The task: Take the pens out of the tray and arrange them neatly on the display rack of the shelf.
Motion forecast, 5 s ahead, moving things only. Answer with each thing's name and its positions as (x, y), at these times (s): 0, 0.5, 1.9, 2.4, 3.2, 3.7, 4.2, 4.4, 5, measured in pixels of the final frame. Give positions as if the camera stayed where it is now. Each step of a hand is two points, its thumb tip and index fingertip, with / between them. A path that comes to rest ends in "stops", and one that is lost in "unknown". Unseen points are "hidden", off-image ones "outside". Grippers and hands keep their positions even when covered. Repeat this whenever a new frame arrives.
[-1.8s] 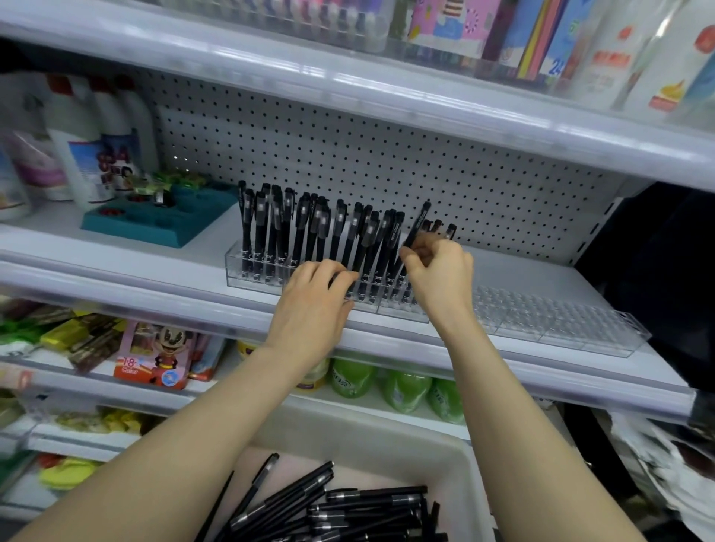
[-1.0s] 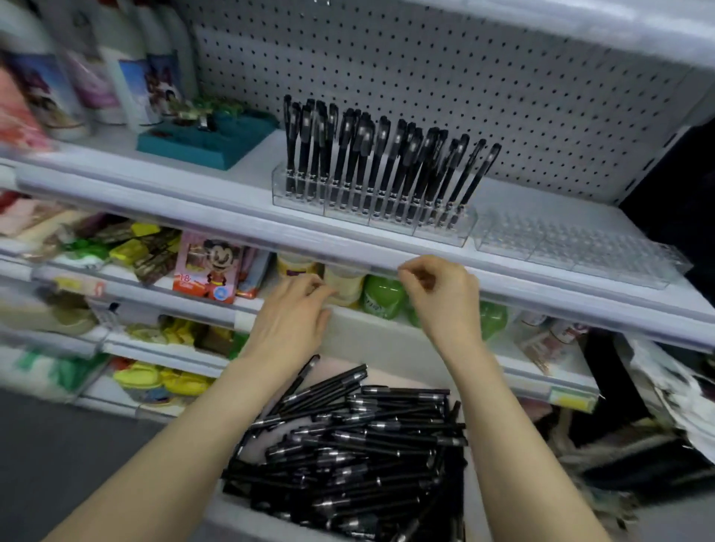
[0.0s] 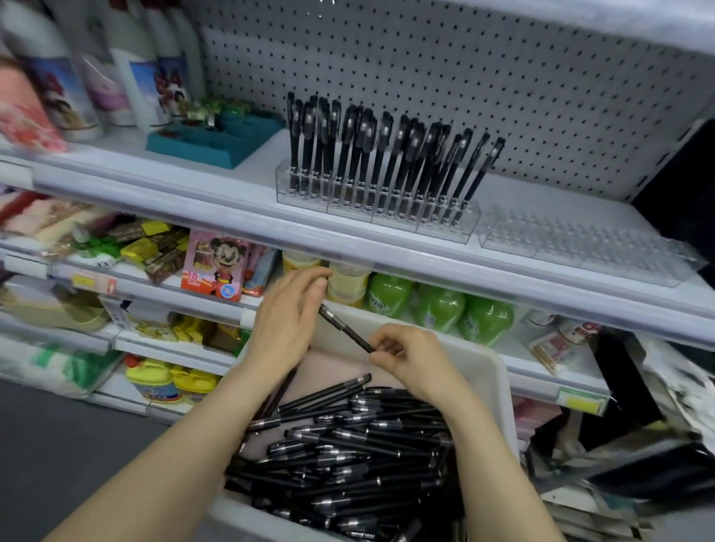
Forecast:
black gel pen: (349, 332) (404, 299) (461, 182) hidden hidden hidden hidden hidden hidden
black gel pen: (326, 393) (326, 393) (326, 393) (326, 393) (362, 349) (481, 200) (468, 174) (469, 179) hidden
left hand: (321, 282)/(332, 275) (372, 267)/(376, 250) (359, 259)/(359, 231) (324, 324)/(328, 301) (323, 330)/(331, 300) (384, 235)/(391, 202) (389, 231)/(397, 194) (388, 232)/(397, 194) (283, 312)/(288, 287)
right hand: (371, 356)/(368, 348) (395, 285)/(394, 284) (466, 195)/(466, 187) (359, 366)/(351, 357) (373, 350)/(375, 337) (503, 177)/(499, 173) (477, 152)/(478, 154) (472, 161)/(474, 161) (381, 297)/(376, 292)

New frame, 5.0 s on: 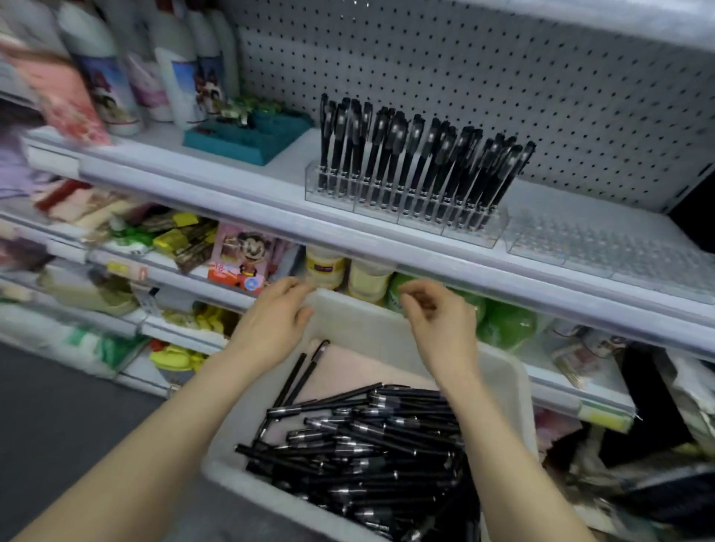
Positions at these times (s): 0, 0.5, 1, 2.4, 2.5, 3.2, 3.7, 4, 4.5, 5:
black gel pen: (304, 378) (305, 389) (357, 331) (505, 192) (506, 192) hidden hidden hidden hidden hidden
black gel pen: hidden hidden (347, 396) (347, 396) (347, 396) (347, 396) (323, 407) (357, 383) (406, 302) (377, 130)
left hand: (306, 307)/(311, 283) (308, 313)/(313, 281) (339, 312)/(335, 296) (415, 226)/(417, 191) (414, 226)/(418, 189) (336, 316)/(341, 291) (336, 321)/(340, 294) (338, 317)/(343, 291) (342, 308)/(352, 286) (288, 195)/(304, 159)
right hand: (404, 298)/(399, 293) (327, 385)/(304, 363) (371, 342)/(369, 338) (509, 193)/(508, 195) (509, 193)/(508, 195) (384, 356)/(375, 349) (348, 399)/(348, 391) (362, 395)/(364, 389) (402, 307)/(404, 301) (373, 124)/(372, 129)

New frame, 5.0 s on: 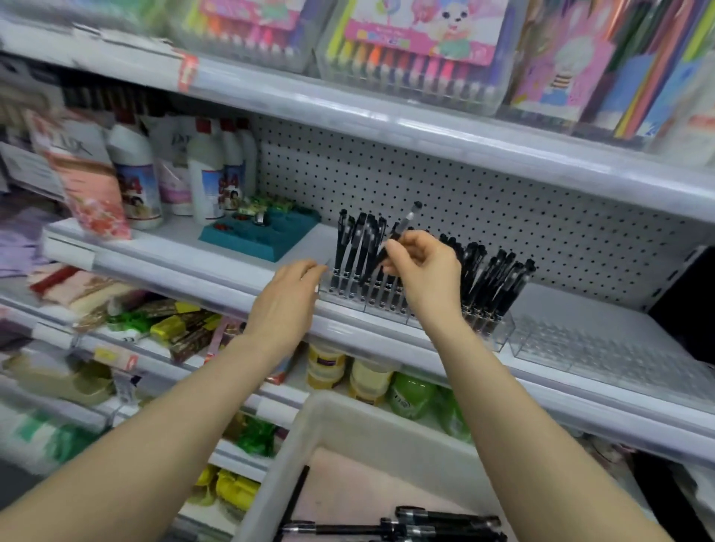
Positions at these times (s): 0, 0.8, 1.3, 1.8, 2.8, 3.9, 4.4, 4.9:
black gel pen: (391, 242) (344, 259) hidden hidden hidden hidden hidden hidden
black gel pen: (337, 530) (337, 530) (337, 530) (335, 531) (397, 332) (352, 255) hidden hidden
left hand: (303, 296)/(321, 263) (307, 294)/(322, 262) (338, 404)/(348, 379) (323, 432)/(342, 390) (305, 302)/(321, 272) (305, 292)/(329, 258) (322, 417)/(332, 397) (310, 433)/(328, 394)
right hand: (392, 243)/(390, 246) (338, 256)/(338, 264) (387, 396)/(378, 392) (338, 537)/(333, 522) (396, 336)/(394, 332) (350, 262)/(352, 264) (356, 437)/(349, 435) (309, 529)/(289, 510)

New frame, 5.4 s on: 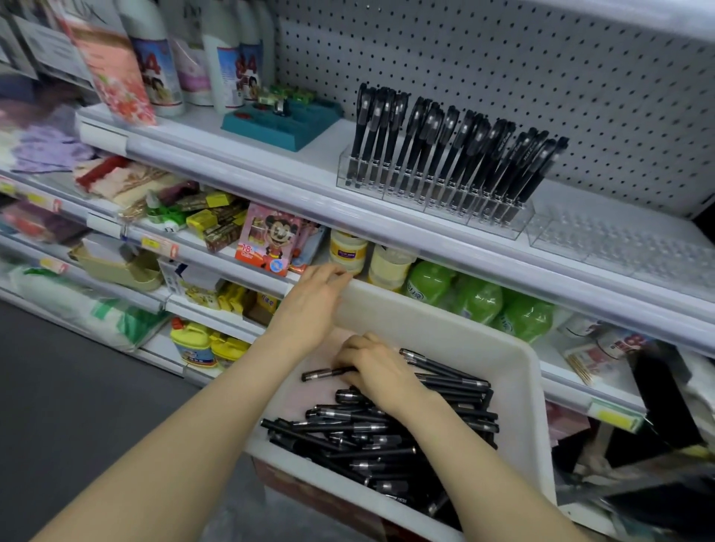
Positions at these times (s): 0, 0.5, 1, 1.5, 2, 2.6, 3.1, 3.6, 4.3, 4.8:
black gel pen: (341, 370) (399, 294) (412, 122) (404, 121) (389, 151) hidden hidden hidden hidden hidden
black gel pen: (445, 367) (445, 367) (445, 367) (445, 367) (445, 367) (445, 367) (417, 359) (394, 370) (444, 186) (414, 114)
left hand: (331, 299)/(346, 271) (334, 222)/(349, 204) (331, 182)/(356, 147) (333, 179)/(356, 147) (335, 185)/(354, 151) (373, 307)/(388, 282) (375, 295)/(382, 285) (375, 295)/(382, 286) (359, 212)/(372, 173) (335, 193)/(360, 155)
right hand: (346, 376)/(335, 367) (392, 284)/(389, 278) (408, 105)/(412, 108) (400, 105)/(400, 109) (388, 148)/(388, 146) (419, 336)/(411, 337) (426, 364)/(422, 357) (394, 373)/(392, 361) (458, 156)/(462, 163) (425, 87)/(430, 86)

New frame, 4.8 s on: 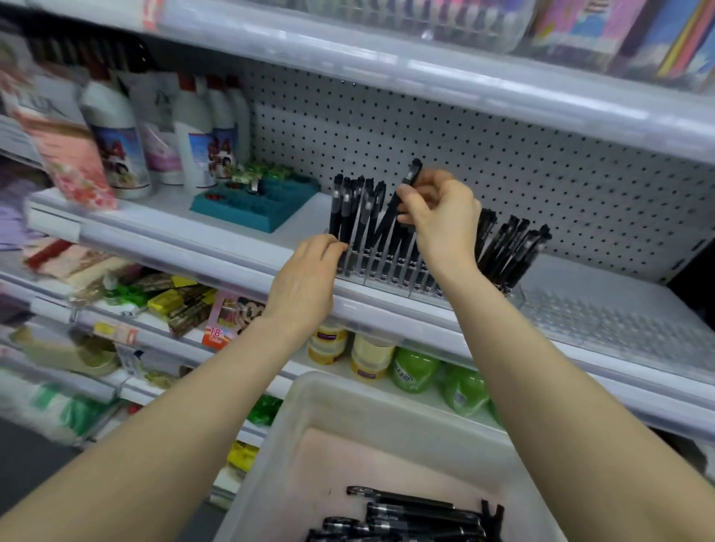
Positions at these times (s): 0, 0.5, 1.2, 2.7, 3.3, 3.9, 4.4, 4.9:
black gel pen: (394, 208) (371, 229) hidden hidden hidden hidden hidden hidden
black gel pen: (400, 498) (400, 498) (400, 498) (455, 249) (388, 222) (392, 230) hidden hidden
black gel pen: hidden hidden hidden (427, 500) (427, 500) (427, 500) (427, 500) (411, 504)
left hand: (313, 282)/(339, 242) (317, 285)/(340, 244) (367, 383)/(379, 363) (332, 290)/(356, 250) (329, 288)/(354, 246) (331, 292)/(355, 245) (358, 394)/(368, 368) (357, 400)/(362, 383)
right hand: (403, 183)/(409, 181) (373, 215)/(379, 222) (413, 375)/(408, 374) (458, 245)/(457, 247) (389, 219)/(389, 222) (384, 236)/(388, 239) (417, 353)/(413, 346) (409, 512)/(402, 494)

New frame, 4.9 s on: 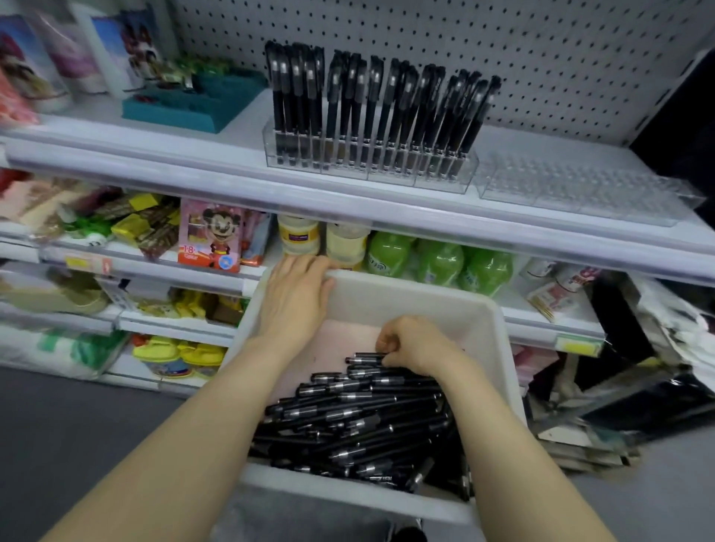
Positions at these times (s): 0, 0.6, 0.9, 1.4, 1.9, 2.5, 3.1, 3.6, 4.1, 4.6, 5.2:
black gel pen: (385, 356) (381, 305) (382, 259) (392, 117) (350, 102) hidden hidden hidden hidden hidden hidden
black gel pen: hidden hidden hidden hidden hidden hidden hidden hidden (369, 328) (384, 328) (391, 299)
left hand: (328, 279)/(331, 265) (364, 286)/(362, 285) (358, 252)/(356, 248) (341, 165)/(338, 145) (302, 175)/(306, 135) (308, 196)/(312, 157) (324, 293)/(331, 263) (324, 292)/(332, 262) (322, 290)/(334, 262) (320, 285)/(333, 265) (336, 266)/(338, 264)
right hand: (384, 363)/(378, 351) (368, 304)/(367, 308) (402, 268)/(410, 273) (408, 103)/(409, 103) (347, 89)/(350, 90) (368, 126)/(365, 122) (341, 457)/(330, 404) (362, 355)/(357, 322) (352, 335)/(353, 320) (363, 314)/(368, 311) (383, 294)/(390, 293)

